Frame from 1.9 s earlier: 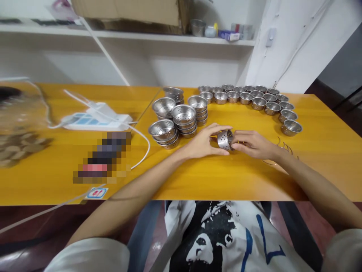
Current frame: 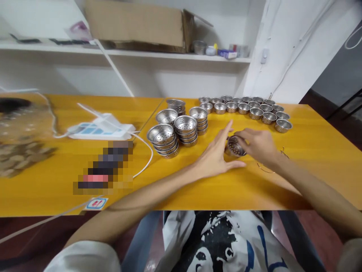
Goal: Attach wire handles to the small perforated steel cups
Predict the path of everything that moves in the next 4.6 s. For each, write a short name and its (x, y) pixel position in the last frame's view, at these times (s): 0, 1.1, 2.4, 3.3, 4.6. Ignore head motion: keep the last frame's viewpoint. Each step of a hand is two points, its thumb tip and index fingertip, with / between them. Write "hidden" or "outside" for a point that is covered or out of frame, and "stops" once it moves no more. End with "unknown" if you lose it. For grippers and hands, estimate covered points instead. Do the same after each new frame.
small perforated steel cup: (236, 147) (178, 88) (173, 98) stops
small perforated steel cup: (283, 125) (283, 125) (220, 135) (223, 146) (202, 108)
left hand: (241, 163)/(234, 120) (185, 94)/(177, 92) (232, 150)/(225, 129) (229, 158)/(228, 138) (203, 118)/(201, 104)
right hand: (244, 133)/(240, 135) (259, 142)/(265, 149) (227, 147)/(223, 149) (227, 150)/(229, 154) (278, 124)/(282, 126)

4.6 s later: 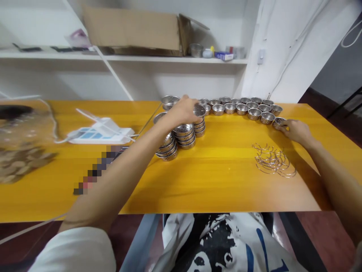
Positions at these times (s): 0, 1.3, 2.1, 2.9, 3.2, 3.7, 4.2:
small perforated steel cup: (279, 123) (226, 158) (224, 150) (163, 114) stops
small perforated steel cup: (267, 118) (267, 118) (267, 118) (266, 117) (253, 122) (223, 154) (225, 154)
left hand: (201, 121)/(198, 106) (229, 168)/(232, 152) (229, 159)/(226, 142) (159, 107)/(150, 100) (229, 154)/(230, 129) (227, 162)/(229, 141) (230, 165)/(231, 144)
right hand: (276, 125)/(280, 126) (232, 150)/(227, 146) (251, 134)/(253, 150) (269, 117)/(265, 119) (252, 129)/(251, 132) (231, 151)/(225, 147) (233, 154)/(225, 150)

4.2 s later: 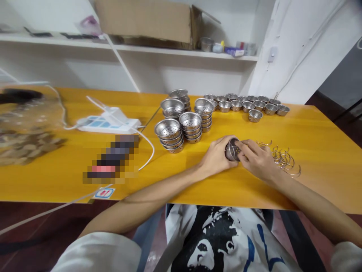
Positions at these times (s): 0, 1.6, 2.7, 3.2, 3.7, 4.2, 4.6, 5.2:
small perforated steel cup: (232, 150) (189, 113) stops
small perforated steel cup: (255, 116) (254, 115) (224, 127) (228, 140) (162, 120) stops
small perforated steel cup: hidden hidden (224, 102) (224, 102) (224, 102) (223, 107) (225, 109) (233, 136)
small perforated steel cup: hidden hidden (220, 95) (220, 95) (220, 95) (221, 98) (230, 115) (235, 126)
left hand: (235, 161)/(238, 140) (216, 135)/(216, 130) (226, 139)/(225, 122) (231, 151)/(233, 134) (173, 126)/(162, 117) (170, 147)/(157, 118) (224, 135)/(225, 123) (236, 146)/(232, 130)
right hand: (240, 150)/(232, 145) (257, 116)/(256, 111) (224, 130)/(226, 138) (245, 132)/(250, 151) (281, 143)/(283, 139) (222, 104)/(220, 99) (229, 113)/(225, 114) (234, 134)/(233, 135)

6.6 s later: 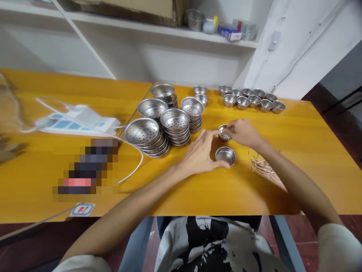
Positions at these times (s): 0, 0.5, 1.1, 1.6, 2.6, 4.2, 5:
small perforated steel cup: (225, 133) (216, 138) (220, 142) (221, 144) (219, 146) hidden hidden
small perforated steel cup: (243, 103) (243, 103) (243, 103) (243, 103) (225, 138) (221, 137) (222, 127)
small perforated steel cup: (201, 100) (201, 100) (201, 100) (201, 100) (201, 100) (202, 103) (237, 155)
small perforated steel cup: (200, 91) (200, 91) (200, 91) (200, 91) (200, 91) (199, 91) (239, 136)
left hand: (228, 162)/(220, 137) (225, 146)/(219, 126) (229, 151)/(220, 130) (226, 150)/(224, 134) (229, 148)/(227, 131) (223, 152)/(220, 139) (239, 170)/(235, 141)
right hand: (225, 131)/(230, 138) (215, 138)/(224, 144) (250, 143)/(251, 153) (243, 108)/(243, 106) (271, 126)/(270, 142) (198, 94)/(199, 94) (236, 147)/(230, 146)

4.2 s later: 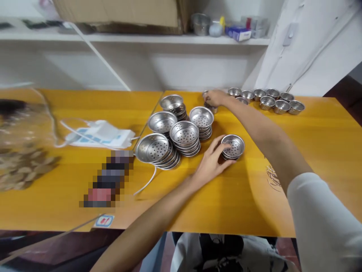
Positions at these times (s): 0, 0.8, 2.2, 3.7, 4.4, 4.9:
small perforated steel cup: (232, 146) (233, 135) stops
small perforated steel cup: (210, 107) (250, 166) (236, 162) hidden hidden hidden
small perforated steel cup: (208, 96) (252, 146) (252, 146) (238, 159) (234, 159) hidden
small perforated steel cup: (242, 101) (242, 101) (242, 101) (242, 101) (242, 105) (239, 157)
left hand: (235, 161)/(231, 147) (253, 181)/(248, 150) (239, 169)/(234, 152) (239, 169)/(240, 158) (242, 169)/(236, 164) (242, 165)/(239, 143)
right hand: (207, 98)/(207, 98) (248, 156)/(242, 154) (266, 153)/(265, 150) (288, 164)/(283, 173) (244, 112)/(243, 108) (247, 177)/(236, 174)

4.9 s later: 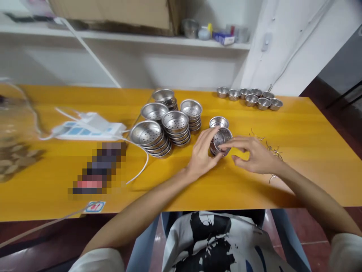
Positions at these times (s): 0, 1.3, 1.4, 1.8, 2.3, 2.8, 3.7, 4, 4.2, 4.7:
small perforated steel cup: (275, 104) (275, 104) (275, 104) (275, 104) (275, 104) (273, 101) (265, 116) (268, 115) stops
small perforated steel cup: (264, 104) (264, 104) (264, 104) (264, 104) (264, 104) (264, 104) (257, 117) stops
small perforated steel cup: (252, 100) (252, 100) (252, 100) (252, 100) (252, 100) (252, 100) (243, 118) (243, 116) (238, 111) (242, 126)
small perforated steel cup: (256, 92) (256, 92) (256, 92) (256, 92) (256, 92) (256, 92) (242, 106) (240, 103) (242, 95) (242, 100)
left hand: (226, 149)/(221, 127) (222, 148)/(233, 139) (225, 147)/(227, 131) (226, 150)/(221, 144) (226, 152)/(223, 141) (220, 148)/(220, 139) (212, 138)/(215, 134) (208, 136)/(211, 133) (210, 137)/(214, 132) (210, 129)/(212, 122)
right hand: (229, 158)/(220, 155) (241, 140)/(249, 159) (258, 131)/(258, 157) (267, 154)/(262, 151) (264, 174)/(268, 145) (265, 100)/(269, 91) (238, 111)/(241, 111) (237, 110)/(243, 108) (241, 106)/(247, 105) (240, 103)/(248, 110)

